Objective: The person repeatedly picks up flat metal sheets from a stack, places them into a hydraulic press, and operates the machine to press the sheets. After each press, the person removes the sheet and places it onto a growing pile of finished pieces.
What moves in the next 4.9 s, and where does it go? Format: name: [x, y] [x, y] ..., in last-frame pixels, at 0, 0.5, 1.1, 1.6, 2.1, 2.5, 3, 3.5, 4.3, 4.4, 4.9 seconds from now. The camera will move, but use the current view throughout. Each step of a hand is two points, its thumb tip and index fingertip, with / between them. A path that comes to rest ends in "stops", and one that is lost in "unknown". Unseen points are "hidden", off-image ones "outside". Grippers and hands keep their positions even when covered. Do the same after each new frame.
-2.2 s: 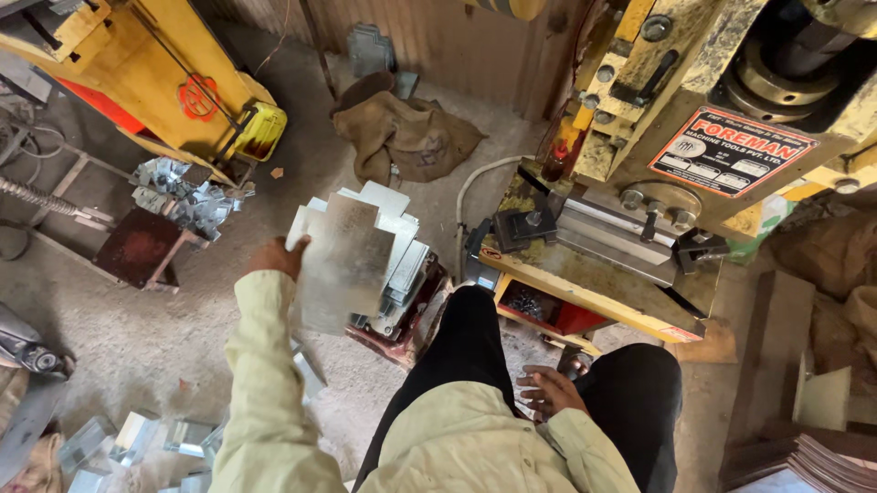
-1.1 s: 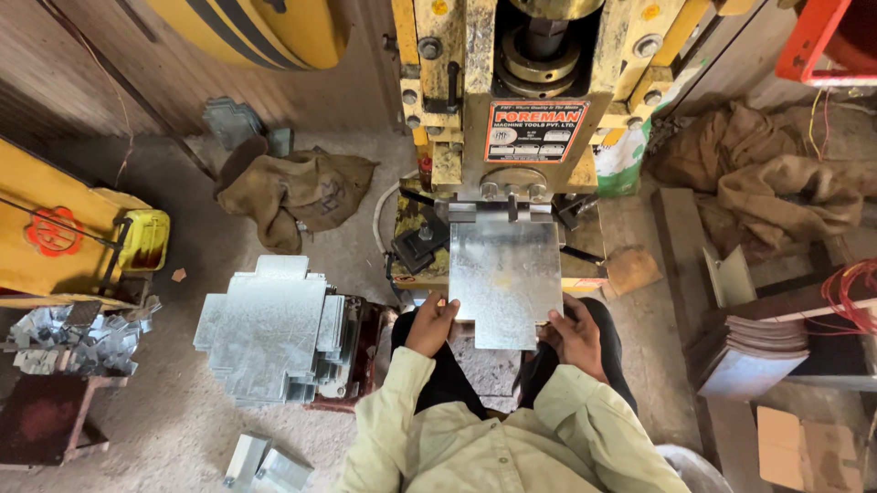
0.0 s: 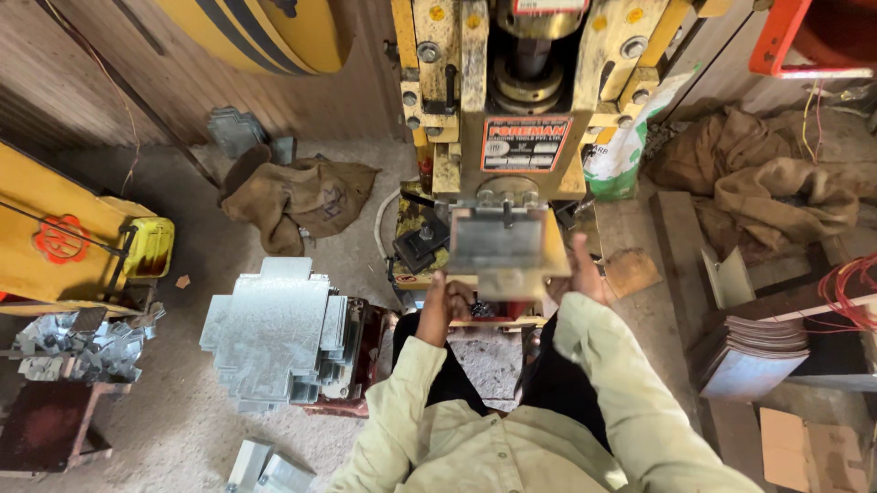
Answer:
galvanized metal sheet: [504, 249] [502, 257] [504, 267] [502, 250] [504, 233] [525, 245] [502, 235] [504, 240] [530, 284] [524, 272] [507, 230]
left hand: [436, 275]/[458, 277] [487, 297]/[484, 276] [460, 306]/[461, 291] [445, 279]/[459, 281] [430, 267]/[460, 267] [460, 274]/[474, 269] [459, 271]/[457, 253] [499, 297]/[503, 298] [473, 271]/[492, 277] [435, 260]/[466, 257] [468, 261]/[461, 246]
right hand: [568, 245]/[550, 245] [516, 401]/[498, 402] [557, 313]/[562, 284] [573, 271]/[554, 278] [571, 236]/[549, 249] [548, 269]/[542, 266] [517, 275]/[510, 279] [519, 281]/[514, 283] [597, 268]/[558, 260] [572, 265]/[579, 245] [538, 259]/[556, 229]

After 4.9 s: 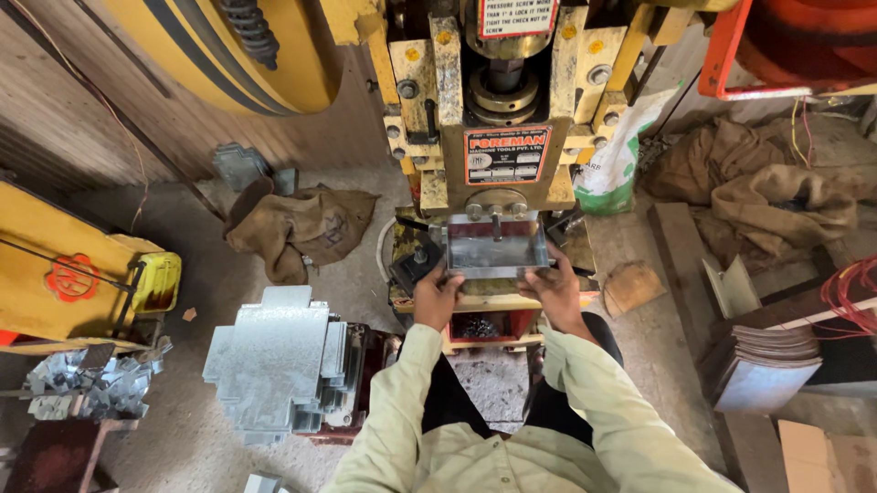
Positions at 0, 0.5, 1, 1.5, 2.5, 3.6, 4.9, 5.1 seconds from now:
galvanized metal sheet: [497, 246] [494, 243] [495, 246] [488, 282] hidden hidden hidden hidden
galvanized metal sheet: [275, 355] [275, 355] [275, 355] [275, 355] [230, 357] [451, 325] [497, 279] [505, 261]
left hand: [461, 278]/[454, 264] [454, 275]/[442, 254] [455, 270]/[430, 259] [449, 327]/[431, 304] [293, 325]/[258, 314] [403, 319]/[404, 329] [442, 304]/[451, 300] [423, 300]/[447, 298]
right hand: [530, 274]/[546, 244] [530, 275]/[541, 250] [527, 271]/[555, 244] [545, 275]/[531, 274] [386, 417]/[377, 428] [505, 390]/[498, 352] [573, 293]/[552, 286] [585, 277]/[564, 273]

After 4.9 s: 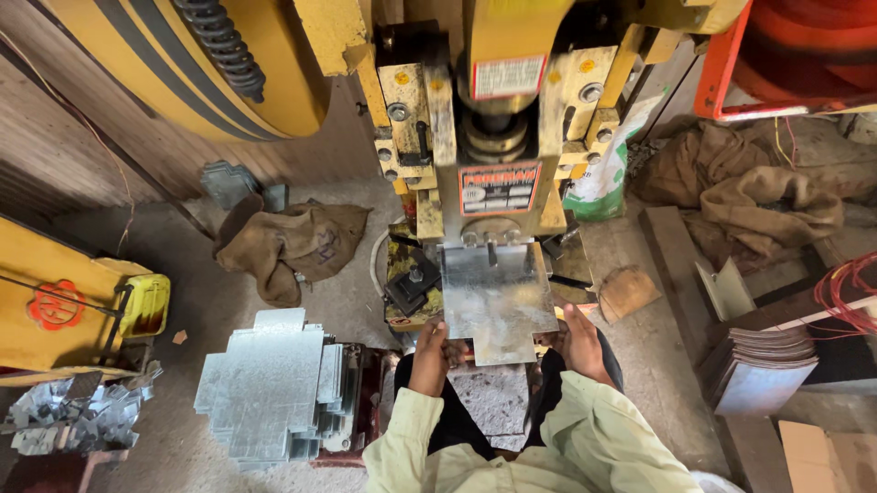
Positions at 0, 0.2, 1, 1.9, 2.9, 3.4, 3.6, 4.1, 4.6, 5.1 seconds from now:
galvanized metal sheet: [496, 296] [503, 278] [493, 302] [489, 284] [502, 281] [487, 280] [485, 281] [490, 266] [520, 327] [483, 272]
left hand: [441, 322]/[450, 317] [421, 319]/[445, 315] [464, 341]/[463, 315] [433, 316]/[446, 316] [455, 316]/[463, 307] [446, 316]/[449, 302] [456, 340]/[468, 337] [484, 302]/[494, 310] [469, 328]/[481, 335] [457, 304]/[428, 282]
right hand: [571, 306]/[549, 299] [582, 289]/[561, 285] [540, 346]/[539, 331] [564, 292]/[546, 291] [519, 317]/[521, 308] [502, 315]/[496, 323] [501, 318]/[499, 323] [517, 319]/[510, 316] [583, 299]/[535, 305] [511, 302]/[534, 264]

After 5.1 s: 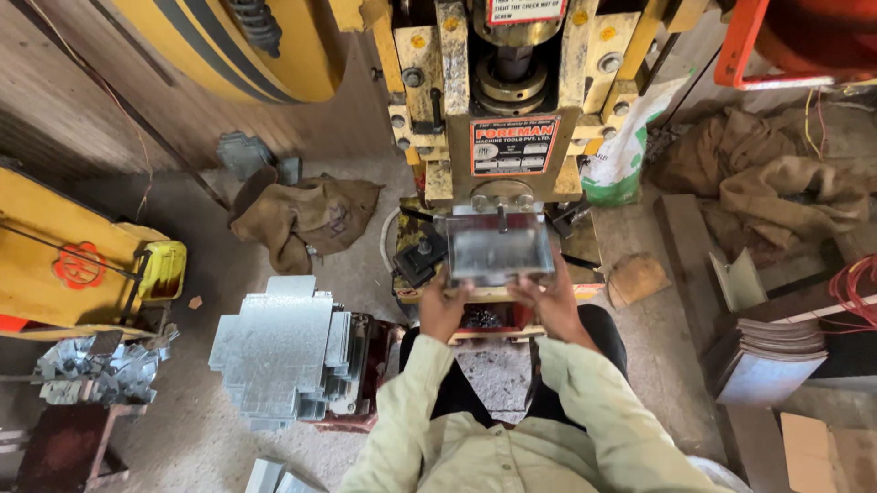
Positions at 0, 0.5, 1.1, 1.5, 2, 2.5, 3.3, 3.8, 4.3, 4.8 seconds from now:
galvanized metal sheet: [499, 251] [500, 239] [499, 257] [442, 306] hidden hidden hidden hidden hidden hidden
galvanized metal sheet: [279, 344] [279, 344] [279, 344] [279, 344] [279, 344] [221, 356] [454, 317] [513, 293] [506, 284] [519, 263]
left hand: [471, 281]/[444, 258] [464, 271]/[450, 253] [459, 301]/[443, 259] [477, 385]/[472, 362] [393, 331]/[382, 332] [238, 330]/[178, 342] [406, 299]/[404, 302] [472, 322]/[475, 323] [457, 309]/[462, 304] [429, 296]/[456, 294]
right hand: [526, 283]/[550, 246] [533, 270]/[552, 244] [554, 269]/[549, 249] [489, 304]/[505, 284] [370, 434]/[353, 442] [472, 402]/[471, 389] [514, 378]/[505, 347] [559, 324]/[554, 313] [573, 307]/[568, 291] [602, 276]/[574, 273]

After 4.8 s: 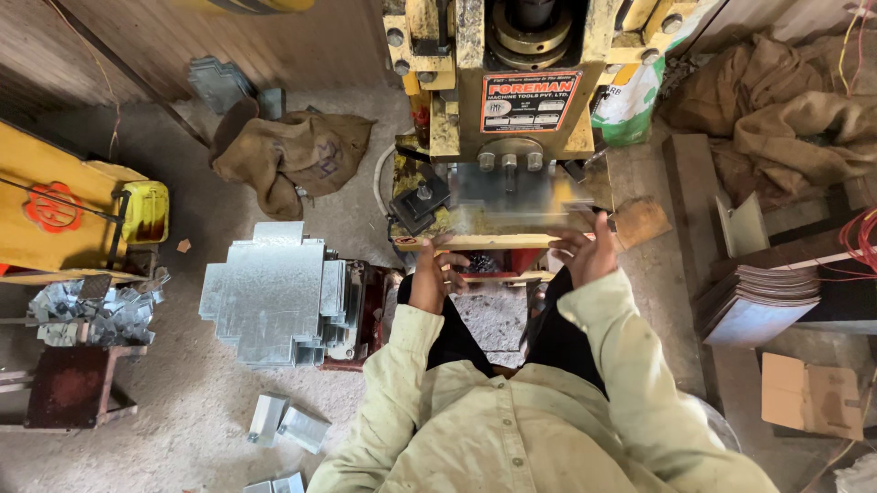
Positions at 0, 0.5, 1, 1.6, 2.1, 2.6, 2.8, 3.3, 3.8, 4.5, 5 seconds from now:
galvanized metal sheet: [518, 203] [522, 223] [516, 230] [506, 212] [528, 191] [537, 203] [500, 196] [503, 200] [509, 177] [536, 249] [503, 190]
left hand: [422, 240]/[451, 237] [464, 262]/[481, 245] [466, 264]/[462, 251] [453, 247]/[462, 238] [430, 239]/[456, 236] [473, 242]/[478, 227] [462, 236]/[461, 225] [470, 254]/[474, 249] [501, 245]/[495, 235] [421, 217]/[474, 224] [465, 228]/[457, 210]
right hand: [605, 216]/[574, 212] [511, 324]/[490, 323] [576, 267]/[593, 237] [569, 240]/[564, 221] [605, 218]/[585, 217] [568, 232]/[564, 228] [524, 247]/[517, 245] [523, 241]/[517, 243] [540, 245]/[532, 252] [625, 244]/[601, 211] [532, 229]/[556, 188]

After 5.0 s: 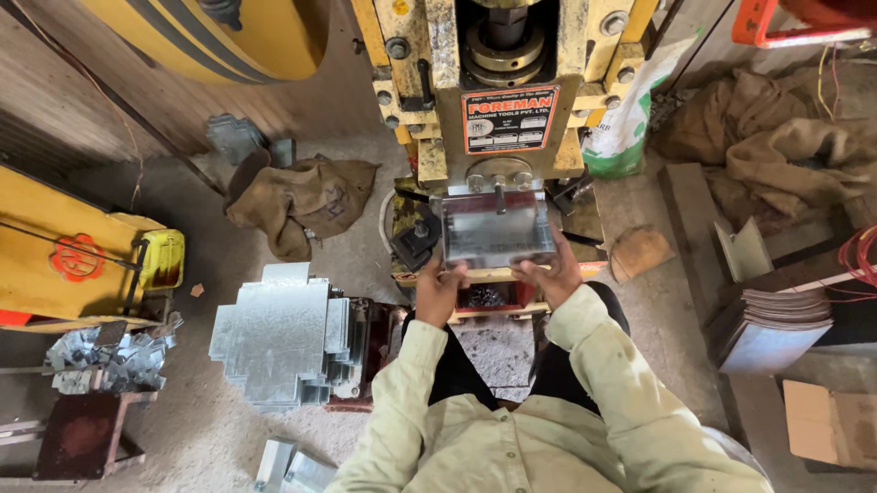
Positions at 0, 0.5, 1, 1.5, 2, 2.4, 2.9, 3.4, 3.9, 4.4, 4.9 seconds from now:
galvanized metal sheet: [497, 230] [499, 218] [501, 223] [480, 271] outside hidden hidden hidden hidden hidden hidden
galvanized metal sheet: [278, 329] [278, 329] [278, 329] [278, 329] [278, 329] [277, 325] [251, 351] [468, 300] [506, 266] [506, 256] [503, 256]
left hand: [463, 267]/[455, 250] [459, 253]/[447, 233] [468, 252]/[440, 225] [456, 336]/[444, 314] [443, 321]/[443, 308] [264, 319]/[221, 319] [221, 330]/[190, 338] [415, 284]/[416, 285] [463, 295]/[468, 290] [455, 281]/[460, 278] [428, 271]/[471, 289]
right hand: [527, 266]/[549, 226] [537, 251]/[553, 228] [532, 250]/[562, 216] [532, 280]/[542, 261] [373, 472]/[362, 479] [440, 408]/[430, 415] [491, 383]/[482, 382] [523, 355]/[521, 318] [561, 298]/[565, 272] [578, 274]/[562, 263] [568, 237]/[553, 237]

